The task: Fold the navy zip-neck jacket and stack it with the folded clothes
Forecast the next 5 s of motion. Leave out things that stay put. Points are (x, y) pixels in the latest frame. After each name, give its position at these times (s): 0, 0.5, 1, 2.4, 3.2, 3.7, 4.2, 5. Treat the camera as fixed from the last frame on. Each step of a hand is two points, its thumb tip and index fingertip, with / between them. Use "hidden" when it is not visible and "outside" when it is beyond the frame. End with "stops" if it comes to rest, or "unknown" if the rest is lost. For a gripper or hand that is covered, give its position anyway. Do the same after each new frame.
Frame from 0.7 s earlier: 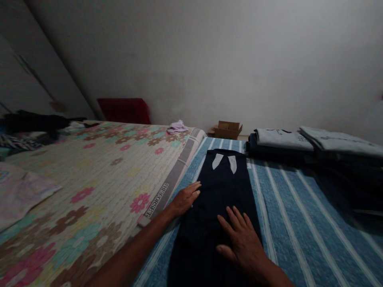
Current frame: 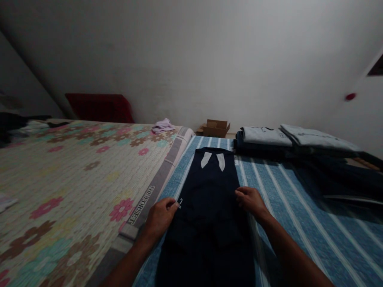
left hand: (178, 203)/(179, 205) (182, 205)/(182, 207) (184, 208)/(182, 206) (201, 222)/(198, 205) (212, 214)/(203, 192) unknown
right hand: (236, 192)/(233, 194) (225, 191)/(229, 194) (228, 190)/(230, 193) (204, 215)/(212, 194) (200, 181)/(203, 172) (198, 185)/(203, 171) (198, 185)/(200, 174) (204, 193)/(206, 181)

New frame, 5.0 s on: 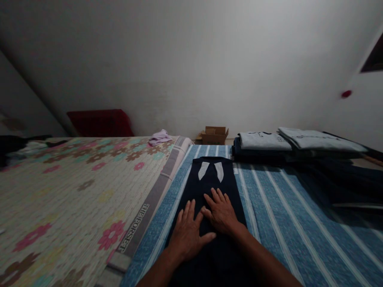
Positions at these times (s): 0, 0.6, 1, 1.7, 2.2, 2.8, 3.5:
left hand: (214, 236)/(204, 210) (201, 227)/(201, 214) (173, 279)/(192, 261) outside/(175, 279) (162, 280)/(186, 273) outside/(187, 272) (169, 281)/(190, 266)
right hand: (202, 209)/(204, 195) outside/(206, 263) outside outside outside outside outside

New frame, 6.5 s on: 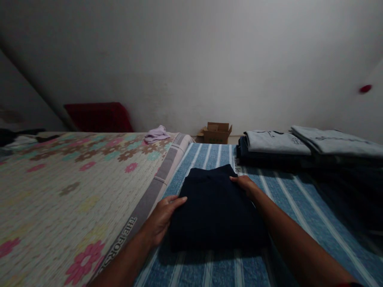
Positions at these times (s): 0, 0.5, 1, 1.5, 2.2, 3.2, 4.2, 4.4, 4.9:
left hand: (189, 199)/(188, 198) (196, 226)/(195, 212) (193, 222)/(194, 209) (193, 220)/(192, 209) (186, 214)/(185, 221) (203, 209)/(202, 196) unknown
right hand: (229, 178)/(230, 181) (230, 177)/(231, 181) (231, 177)/(231, 180) (237, 185)/(237, 190) (243, 203)/(243, 194) (222, 197)/(218, 192) unknown

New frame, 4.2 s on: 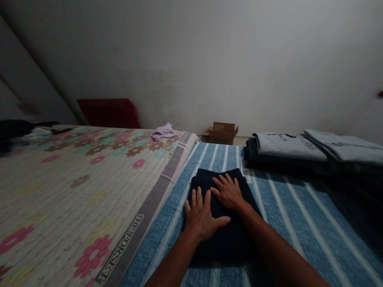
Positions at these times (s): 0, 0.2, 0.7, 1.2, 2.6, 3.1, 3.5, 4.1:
navy zip-neck jacket: (221, 214) (221, 214) (222, 212) (223, 211) (247, 280) (237, 265) (237, 268) (235, 263)

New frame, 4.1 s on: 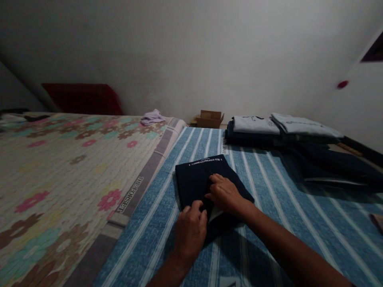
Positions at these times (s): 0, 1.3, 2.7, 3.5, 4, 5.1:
navy zip-neck jacket: (207, 195) (213, 189) (211, 192) stops
left hand: (202, 211)/(204, 206) (207, 203)/(212, 201) (229, 185)/(224, 190) (225, 183)/(232, 180) (224, 182)/(231, 186) (225, 188)/(227, 188)
right hand: (206, 196)/(212, 195) (220, 235)/(216, 239) (237, 185)/(234, 182) (238, 183)/(238, 179) (243, 198)/(238, 199) (240, 195)/(237, 199)

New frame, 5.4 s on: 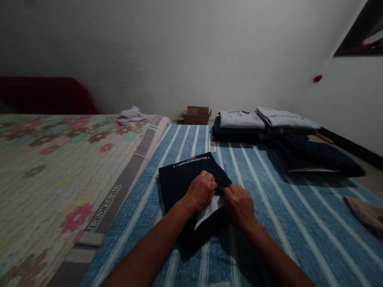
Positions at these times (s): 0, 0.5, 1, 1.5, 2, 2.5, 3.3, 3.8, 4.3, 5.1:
left hand: (214, 189)/(214, 192) (216, 192)/(214, 192) (216, 191)/(214, 194) (216, 191)/(215, 194) (216, 192)/(214, 193) (213, 194)/(214, 185) (195, 196)/(200, 191) (195, 198)/(201, 192) (194, 200)/(203, 192) (195, 199)/(201, 198)
right hand: (228, 194)/(225, 198) (225, 192)/(223, 198) (234, 197)/(230, 201) (234, 199)/(234, 204) (236, 200)/(237, 206) (228, 201)/(233, 205) (202, 204)/(205, 210) (197, 202)/(202, 210) (196, 203)/(202, 211) (199, 202)/(200, 208)

